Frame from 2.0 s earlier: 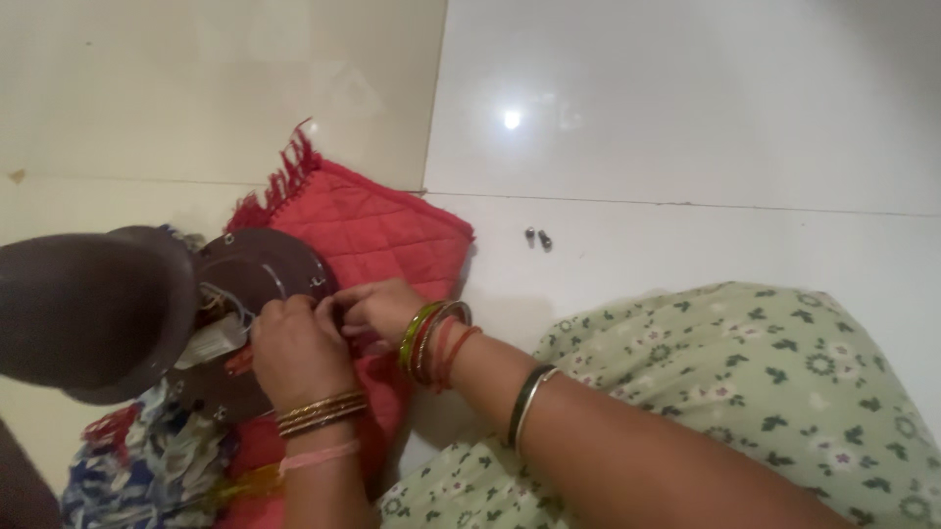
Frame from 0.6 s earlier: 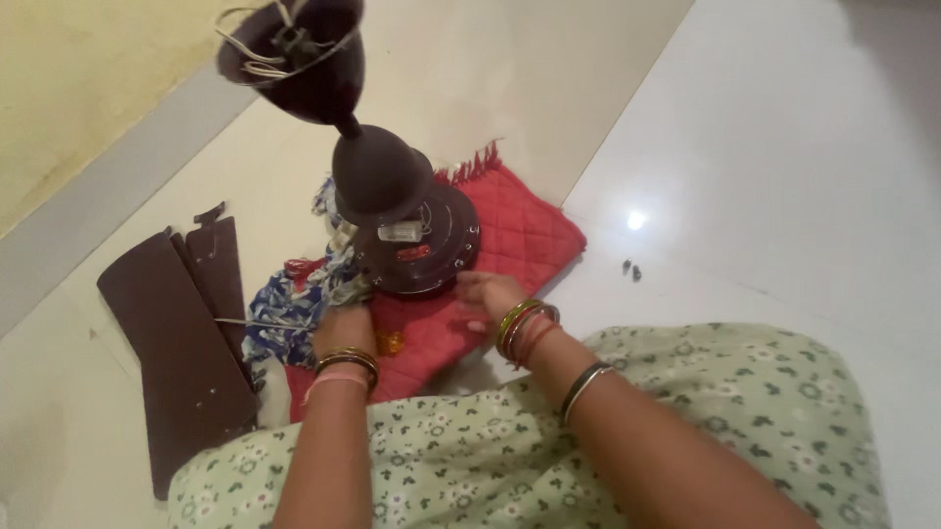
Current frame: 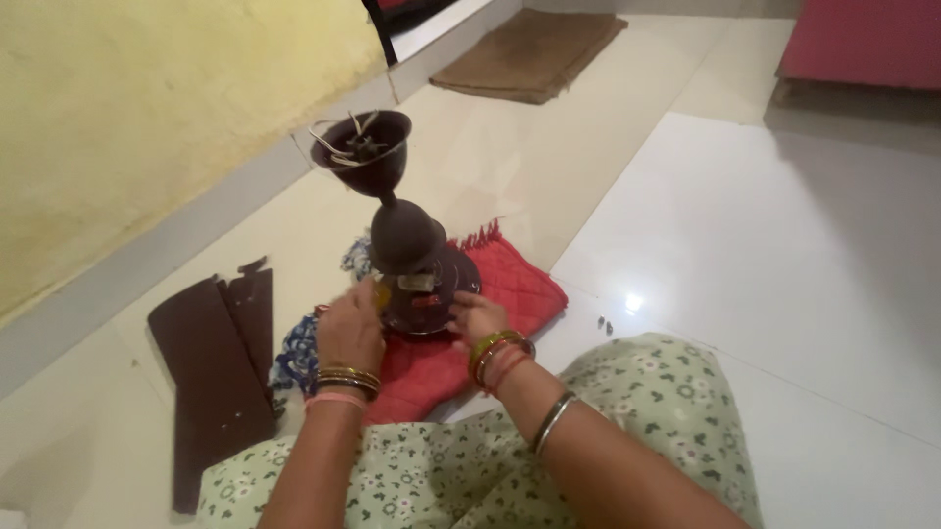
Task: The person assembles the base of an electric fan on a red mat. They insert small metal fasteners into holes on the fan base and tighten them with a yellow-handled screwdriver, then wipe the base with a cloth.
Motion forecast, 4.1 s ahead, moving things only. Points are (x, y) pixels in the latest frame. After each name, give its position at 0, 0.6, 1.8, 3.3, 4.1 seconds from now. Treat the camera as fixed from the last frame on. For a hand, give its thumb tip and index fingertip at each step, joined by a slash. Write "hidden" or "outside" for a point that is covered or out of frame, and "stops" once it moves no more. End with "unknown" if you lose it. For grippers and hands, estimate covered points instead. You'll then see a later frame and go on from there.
yellow-handled screwdriver: (379, 297) (324, 213) (360, 160) (379, 145) (409, 137)
left hand: (366, 313)/(367, 281) (312, 192)/(256, 153) (341, 158)/(304, 107) (362, 145)/(354, 78) (409, 123)/(415, 80)
right hand: (459, 312)/(454, 291) (420, 264)/(412, 234) (481, 297)/(471, 293) (470, 279)/(461, 283) (486, 279)/(466, 299)

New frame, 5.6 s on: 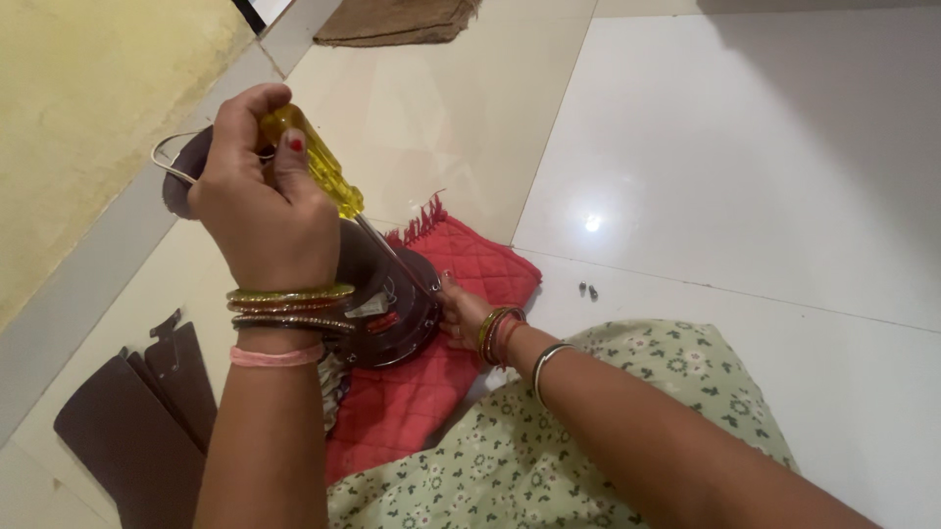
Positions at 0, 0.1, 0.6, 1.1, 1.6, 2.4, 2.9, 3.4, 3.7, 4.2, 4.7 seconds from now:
yellow-handled screwdriver: (346, 201) (345, 203) (373, 197) (444, 166) (391, 183) (363, 219) (351, 215) (341, 220) (345, 224) (340, 226) (348, 235)
left hand: (293, 121)/(287, 89) (311, 120)/(288, 95) (328, 137)/(318, 126) (434, 264)/(416, 229) (439, 231)/(386, 190) (366, 168)/(300, 136) (304, 161)/(305, 123) (305, 154)/(288, 122) (308, 164)/(293, 128) (303, 170)/(285, 129) (325, 170)/(305, 142)
right hand: (444, 271)/(432, 296) (443, 272)/(431, 296) (444, 274)/(433, 292) (420, 246)/(418, 239) (421, 266)/(408, 250) (408, 268)/(400, 256) (416, 267)/(401, 250) (412, 267)/(395, 254) (408, 267)/(394, 255) (403, 269)/(389, 254) (394, 280)/(397, 266)

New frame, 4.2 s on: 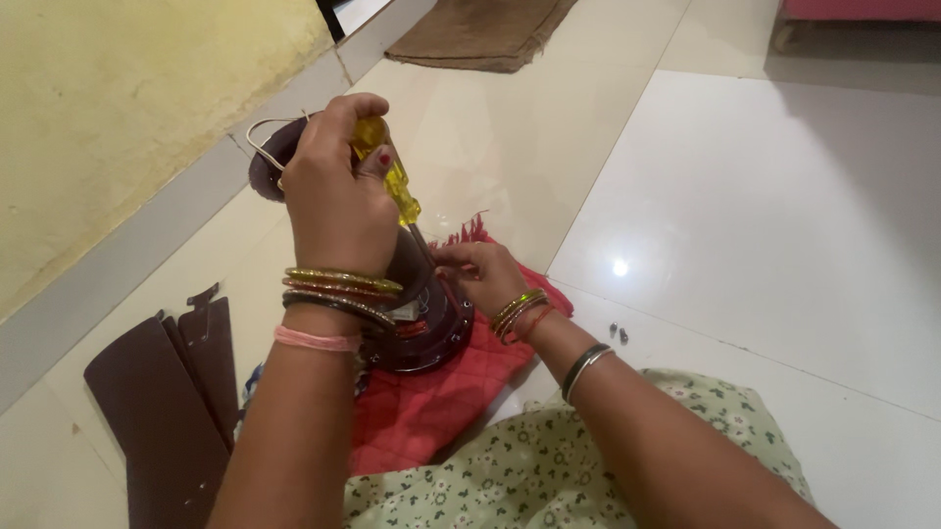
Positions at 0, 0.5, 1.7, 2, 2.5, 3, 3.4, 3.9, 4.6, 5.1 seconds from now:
left hand: (382, 150)/(376, 107) (404, 152)/(393, 121) (408, 146)/(367, 105) (396, 148)/(382, 92) (407, 145)/(399, 107) (401, 153)/(386, 124) (389, 160)/(387, 124) (392, 160)/(401, 120) (390, 158)/(398, 132) (384, 141)/(381, 129)
right hand: (442, 272)/(432, 255) (432, 281)/(437, 268) (432, 282)/(432, 268) (445, 285)/(422, 268) (444, 280)/(441, 269) (434, 287)/(440, 274) (434, 279)/(421, 269) (443, 285)/(426, 276) (435, 285)/(435, 277) (437, 294)/(428, 274)

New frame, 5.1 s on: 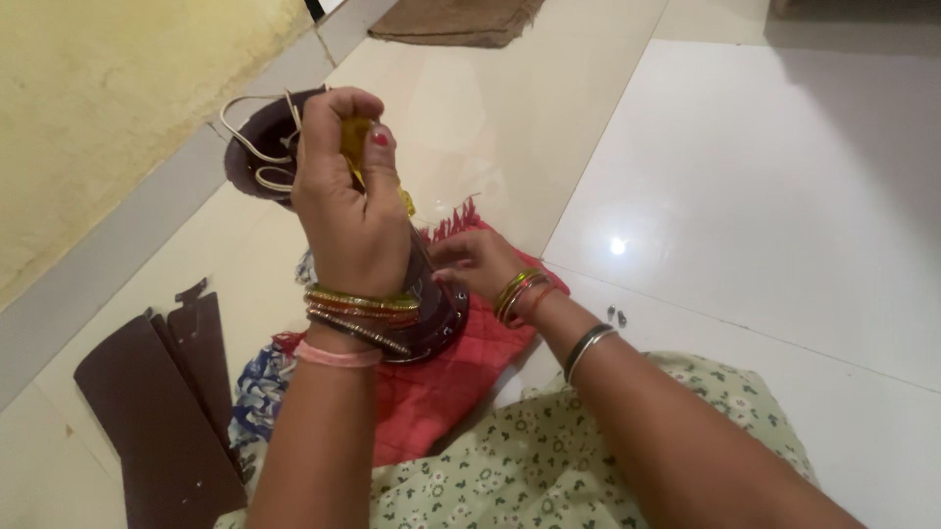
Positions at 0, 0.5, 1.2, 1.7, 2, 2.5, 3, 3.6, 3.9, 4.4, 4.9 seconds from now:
yellow-handled screwdriver: (404, 201) (401, 135) (472, 190) (466, 200) (444, 196) (433, 208) (424, 211) (445, 196) (442, 195) (391, 235) (365, 224)
dark brown fan motor assembly: (416, 272) (416, 272) (513, 229) (516, 222) (500, 221) (501, 219) (493, 216) (495, 214) (473, 217) (466, 214) (437, 212)
left hand: (378, 120)/(374, 108) (416, 80)/(426, 94) (410, 89)/(440, 106) (405, 105)/(429, 107) (376, 101)/(403, 101) (366, 119)/(386, 114) (335, 106)/(349, 73) (385, 84)/(415, 79) (398, 79)/(421, 73) (282, 147)/(276, 119) (252, 117)/(283, 116)
right hand: (440, 277)/(430, 257) (461, 288)/(457, 300) (473, 283)/(466, 291) (465, 281)/(461, 292) (465, 279)/(460, 292) (497, 250)/(473, 283) (484, 261)/(472, 294) (490, 258)/(463, 292) (480, 271)/(468, 304) (463, 290)/(471, 295) (453, 304)/(464, 311)

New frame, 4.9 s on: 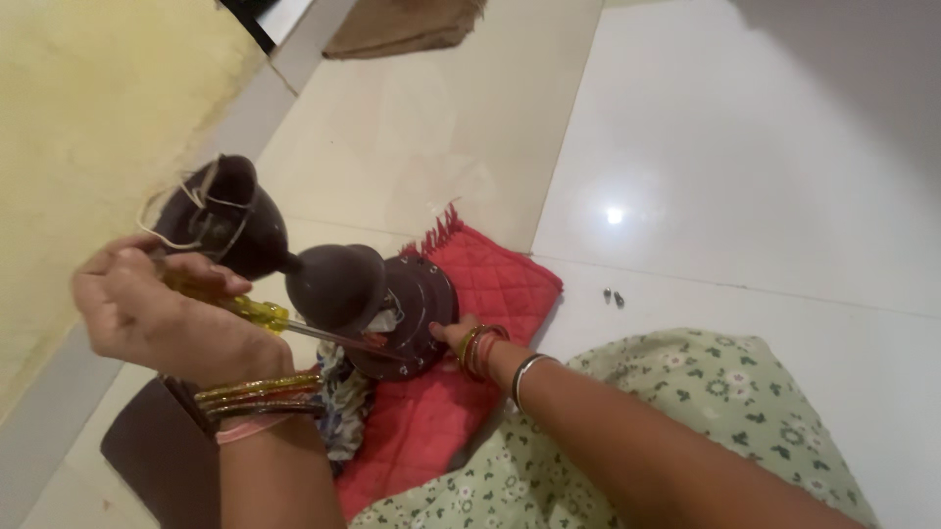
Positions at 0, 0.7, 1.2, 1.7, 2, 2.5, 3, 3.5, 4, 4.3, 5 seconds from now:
yellow-handled screwdriver: (271, 317) (266, 328) (285, 324) (299, 323) (299, 325) (297, 321) (295, 318) (303, 318) (285, 324) (263, 349) (263, 363)
dark brown fan motor assembly: (338, 288) (356, 281) (354, 281) (361, 277) (365, 278) (360, 293) (359, 285) (354, 295) (359, 285) (364, 276) (369, 276)
left hand: (113, 255)/(148, 242) (101, 247)/(153, 255) (147, 237)/(199, 256) (178, 236)/(210, 264) (182, 237)/(211, 268) (148, 237)/(205, 250) (168, 228)/(206, 266) (197, 218)/(228, 251) (143, 235)/(211, 269) (125, 271)/(174, 314) (140, 281)/(178, 328)
right hand: (431, 325)/(447, 326) (444, 338)/(475, 324) (420, 326)/(461, 310) (423, 323)/(478, 321) (426, 324)/(481, 323) (424, 331)/(480, 321) (424, 328)/(483, 322) (417, 333)/(480, 327) (416, 324)/(480, 316) (418, 324)/(483, 317) (422, 327)/(481, 326)

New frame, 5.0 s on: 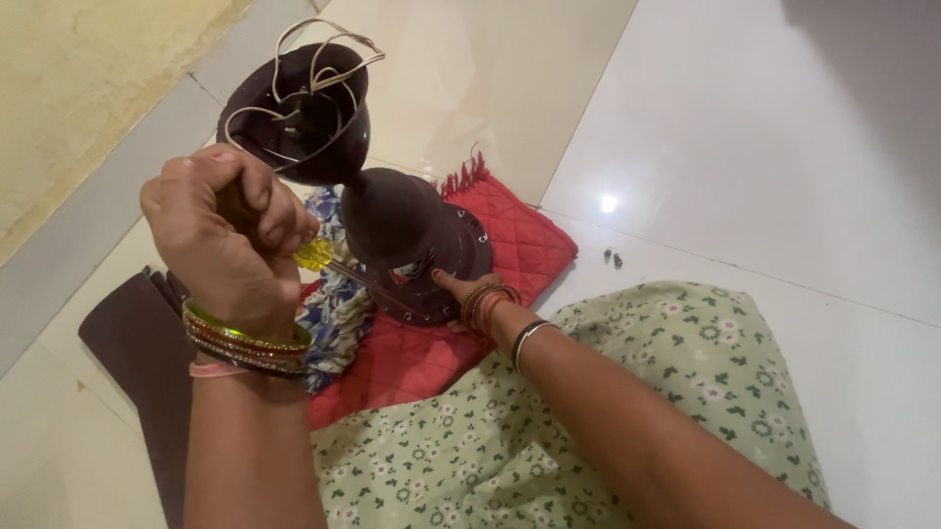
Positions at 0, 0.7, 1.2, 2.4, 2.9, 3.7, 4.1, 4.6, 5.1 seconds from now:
yellow-handled screwdriver: (313, 254) (250, 282) (246, 271) (250, 275) (257, 277) (290, 270) (304, 283) (306, 277) (286, 256)
dark brown fan motor assembly: (388, 213) (375, 215) (378, 205) (390, 199) (391, 201) (391, 209) (386, 214) (392, 210) (367, 221)
left hand: (209, 149)/(240, 204) (131, 191)/(177, 229) (119, 169)/(164, 228) (100, 192)/(160, 245) (114, 189)/(169, 244) (157, 183)/(207, 231) (184, 219)/(211, 254) (195, 208)/(217, 240) (185, 183)/(217, 202)
right hand: (434, 270)/(489, 280) (454, 288)/(475, 282) (453, 287)/(467, 295) (449, 286)/(462, 287) (451, 287)/(465, 287) (455, 276)/(471, 276) (461, 273)/(485, 265) (461, 272)/(487, 266) (435, 254)/(473, 262)

